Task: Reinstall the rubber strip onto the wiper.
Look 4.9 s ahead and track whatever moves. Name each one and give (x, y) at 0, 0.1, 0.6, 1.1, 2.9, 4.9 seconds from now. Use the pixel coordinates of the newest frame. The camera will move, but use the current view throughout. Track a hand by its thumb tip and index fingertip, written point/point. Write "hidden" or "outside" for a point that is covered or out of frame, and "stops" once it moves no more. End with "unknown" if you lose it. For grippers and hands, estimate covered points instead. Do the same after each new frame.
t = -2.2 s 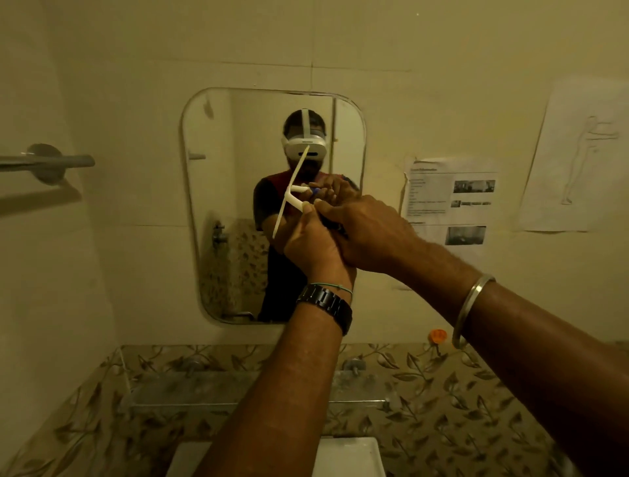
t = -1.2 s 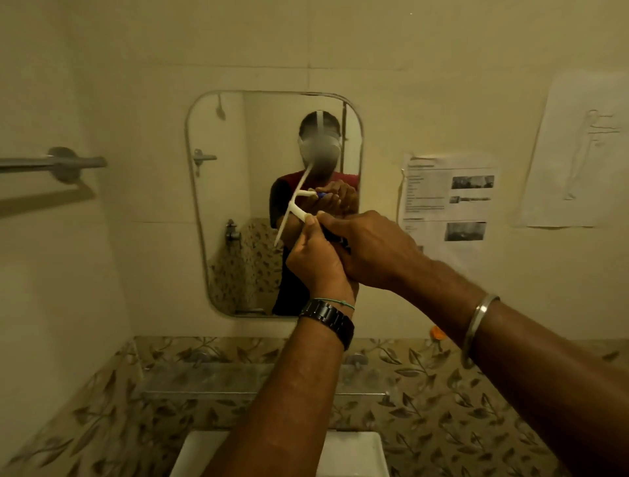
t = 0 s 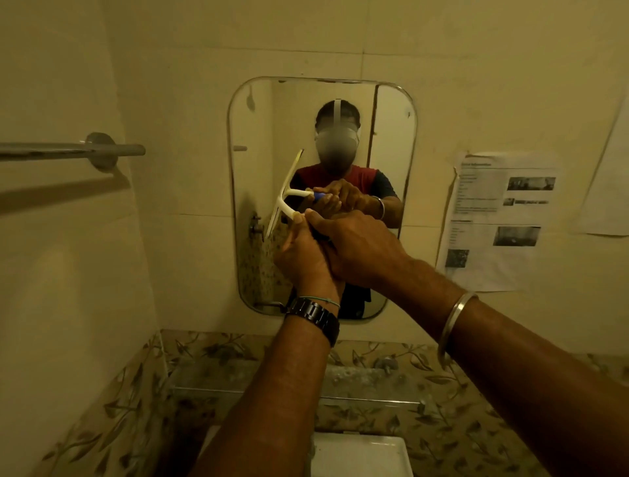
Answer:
white squeegee with blue grip and rubber blade: (292, 212) (308, 218) (391, 246) (422, 277) (313, 259) (234, 273)
right hand: (309, 237)/(302, 207) (328, 245)/(321, 211) (412, 274)/(405, 243) (437, 310)/(432, 277) (333, 287)/(328, 254) (247, 302)/(245, 264)

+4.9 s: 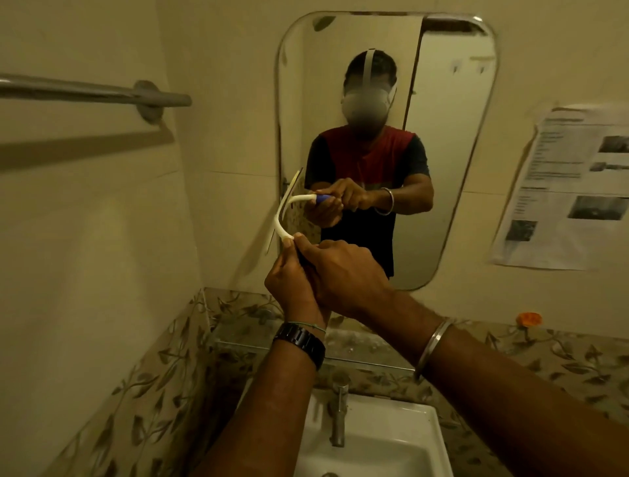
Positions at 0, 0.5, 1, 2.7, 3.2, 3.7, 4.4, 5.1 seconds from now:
white squeegee with blue grip and rubber blade: (284, 234) (296, 242) (372, 265) (278, 266) (309, 276) (380, 294) (434, 315) (391, 313)
right hand: (298, 264)/(297, 225) (307, 276)/(309, 232) (383, 303)/(386, 259) (291, 303)/(290, 262) (317, 311)/(321, 271) (390, 332)/(394, 292) (447, 354)/(448, 316) (409, 354)/(405, 313)

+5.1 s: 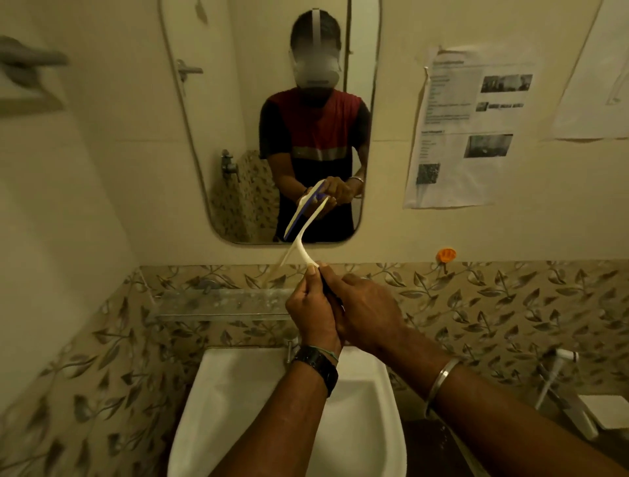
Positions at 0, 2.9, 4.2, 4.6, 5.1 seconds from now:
white squeegee with blue grip and rubber blade: (308, 259) (182, 190) (188, 215) (192, 239) (185, 235)
left hand: (318, 264)/(331, 273) (169, 217)/(184, 227) (175, 231)/(183, 231) (181, 256)/(188, 253) (172, 253)/(184, 260)
right hand: (323, 292)/(322, 258) (212, 275)/(213, 233) (189, 278)/(180, 266) (189, 289)/(179, 278) (180, 285)/(168, 269)

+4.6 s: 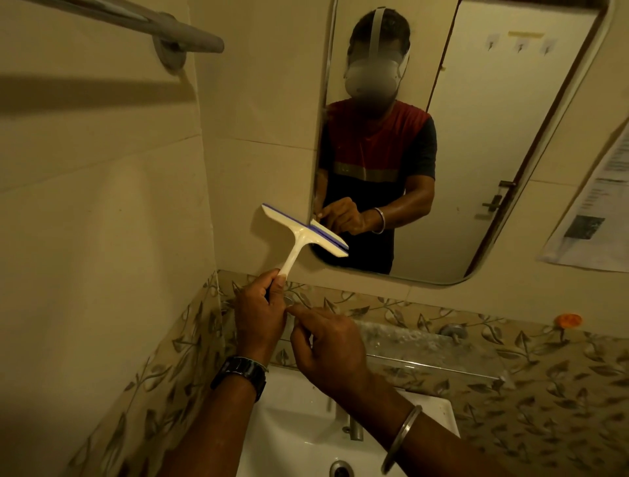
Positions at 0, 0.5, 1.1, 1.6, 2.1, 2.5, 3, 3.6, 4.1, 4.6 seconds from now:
white squeegee with blue grip and rubber blade: (292, 257) (301, 258) (356, 175) (364, 145) (351, 146) (329, 159) (298, 191) (274, 234) (296, 246) (325, 245)
left hand: (279, 275)/(284, 271) (286, 278)/(294, 285) (337, 184)/(326, 188) (357, 148)/(337, 146) (346, 149)/(325, 150) (325, 162)/(306, 168) (292, 196)/(277, 205) (266, 241)/(254, 249) (290, 255)/(273, 260) (321, 250)/(305, 255)
right hand: (296, 321)/(285, 305) (299, 321)/(288, 300) (365, 226)/(372, 193) (368, 150)/(382, 124) (360, 145)/(371, 127) (337, 160)/(350, 138) (316, 195)/(316, 169) (289, 238)/(288, 216) (311, 236)/(310, 226) (335, 238)/(340, 220)

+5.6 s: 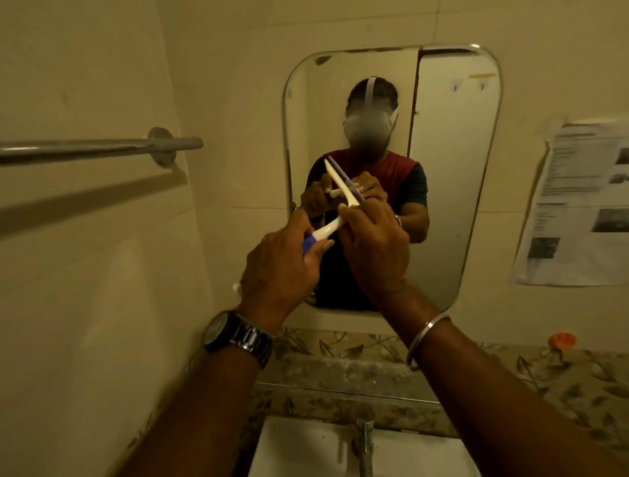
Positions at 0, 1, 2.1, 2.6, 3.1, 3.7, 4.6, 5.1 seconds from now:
white squeegee with blue grip and rubber blade: (329, 228) (301, 231) (305, 268) (333, 281) (321, 241) (312, 187) (320, 143) (320, 151)
left hand: (329, 240)/(311, 237) (299, 240)/(281, 240) (291, 290)/(271, 292) (320, 308)/(296, 310) (311, 264)/(290, 271) (301, 211)/(309, 215) (323, 151)/(334, 154) (321, 161)/(332, 164)
right hand: (342, 214)/(350, 209) (314, 224)/(322, 218) (346, 203)/(330, 218) (355, 212)/(339, 229) (401, 244)/(386, 266) (340, 248)/(328, 246) (326, 217)/(325, 206) (319, 219)/(308, 234)

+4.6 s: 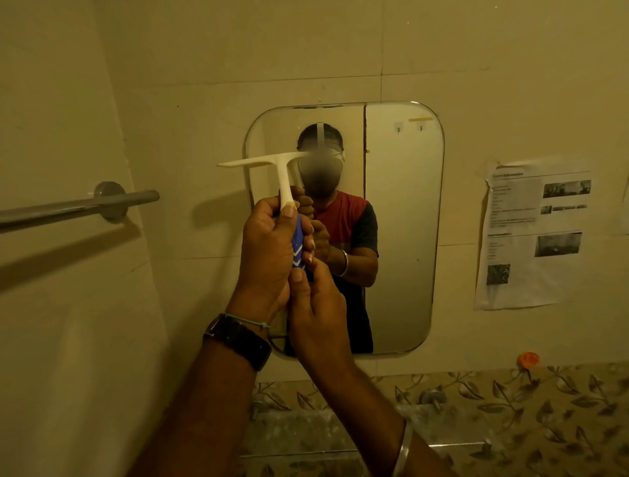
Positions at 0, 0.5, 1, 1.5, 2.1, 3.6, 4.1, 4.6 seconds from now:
white squeegee with blue grip and rubber blade: (286, 193) (286, 200) (284, 219) (282, 244) (285, 275) (289, 336) (291, 356) (294, 378)
left hand: (290, 201)/(301, 203) (288, 209)/(299, 212) (286, 227)/(299, 230) (287, 253)/(299, 257) (289, 284)/(302, 288) (289, 352)/(300, 354) (292, 374)/(302, 376) (294, 395)/(304, 398)
right hand: (298, 267)/(295, 255) (290, 268)/(280, 284) (285, 284)/(272, 311) (283, 310)/(270, 339) (287, 342)/(272, 366) (291, 413)/(272, 428) (292, 437)/(275, 451) (293, 460)/(276, 470)

